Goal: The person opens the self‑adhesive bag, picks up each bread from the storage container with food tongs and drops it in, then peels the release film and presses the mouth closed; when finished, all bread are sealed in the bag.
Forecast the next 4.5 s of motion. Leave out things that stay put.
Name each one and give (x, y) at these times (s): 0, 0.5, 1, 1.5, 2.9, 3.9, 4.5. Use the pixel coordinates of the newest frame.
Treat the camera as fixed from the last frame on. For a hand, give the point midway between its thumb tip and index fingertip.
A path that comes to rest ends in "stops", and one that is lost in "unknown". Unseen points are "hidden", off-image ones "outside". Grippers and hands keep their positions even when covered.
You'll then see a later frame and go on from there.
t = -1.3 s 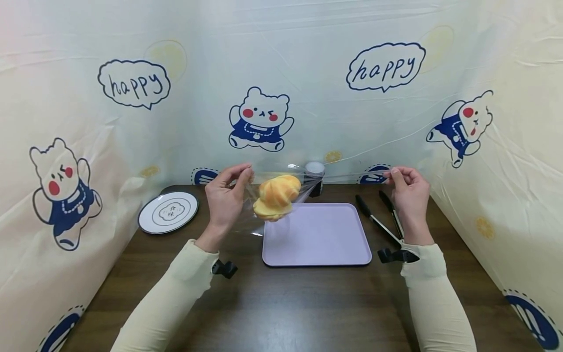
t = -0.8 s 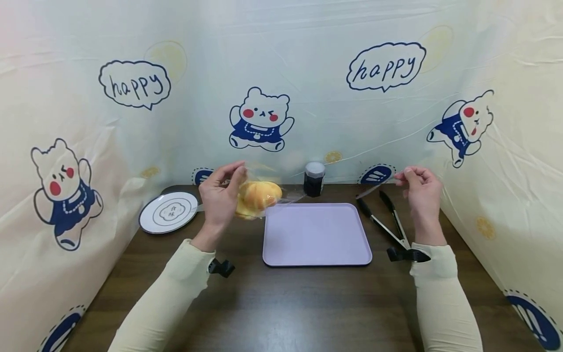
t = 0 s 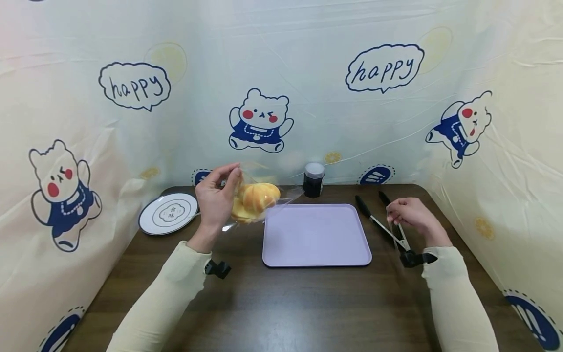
clear plastic bag with bread: (255, 201) (255, 202) (257, 202) (262, 203) (293, 208) (298, 211) (295, 212)
thin clear release film strip: (392, 231) (387, 248) (387, 251) (387, 251) hidden hidden hidden
left hand: (230, 166) (231, 167) (234, 168) (240, 169) (250, 180) (248, 186) (245, 194)
right hand: (381, 211) (377, 218) (380, 214) (348, 201) (318, 186) (323, 184) (322, 193)

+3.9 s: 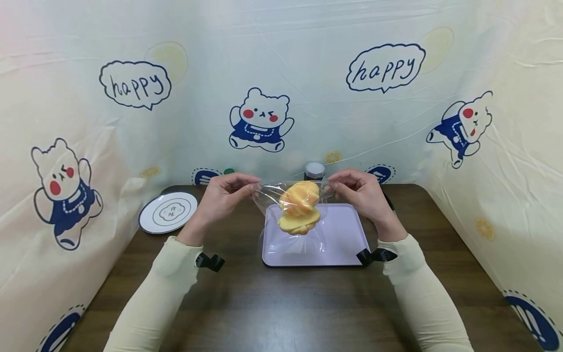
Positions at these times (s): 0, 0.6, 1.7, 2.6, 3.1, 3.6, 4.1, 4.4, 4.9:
clear plastic bag with bread: (298, 210) (296, 212) (301, 210) (300, 225) (305, 221) (309, 215) (301, 212) (289, 212) (260, 224)
left hand: (248, 185) (245, 194) (255, 196) (295, 206) (282, 216) (260, 222) (255, 206) (251, 193) (229, 196)
right hand: (323, 184) (322, 193) (318, 190) (299, 202) (307, 198) (316, 192) (317, 192) (311, 194) (311, 196)

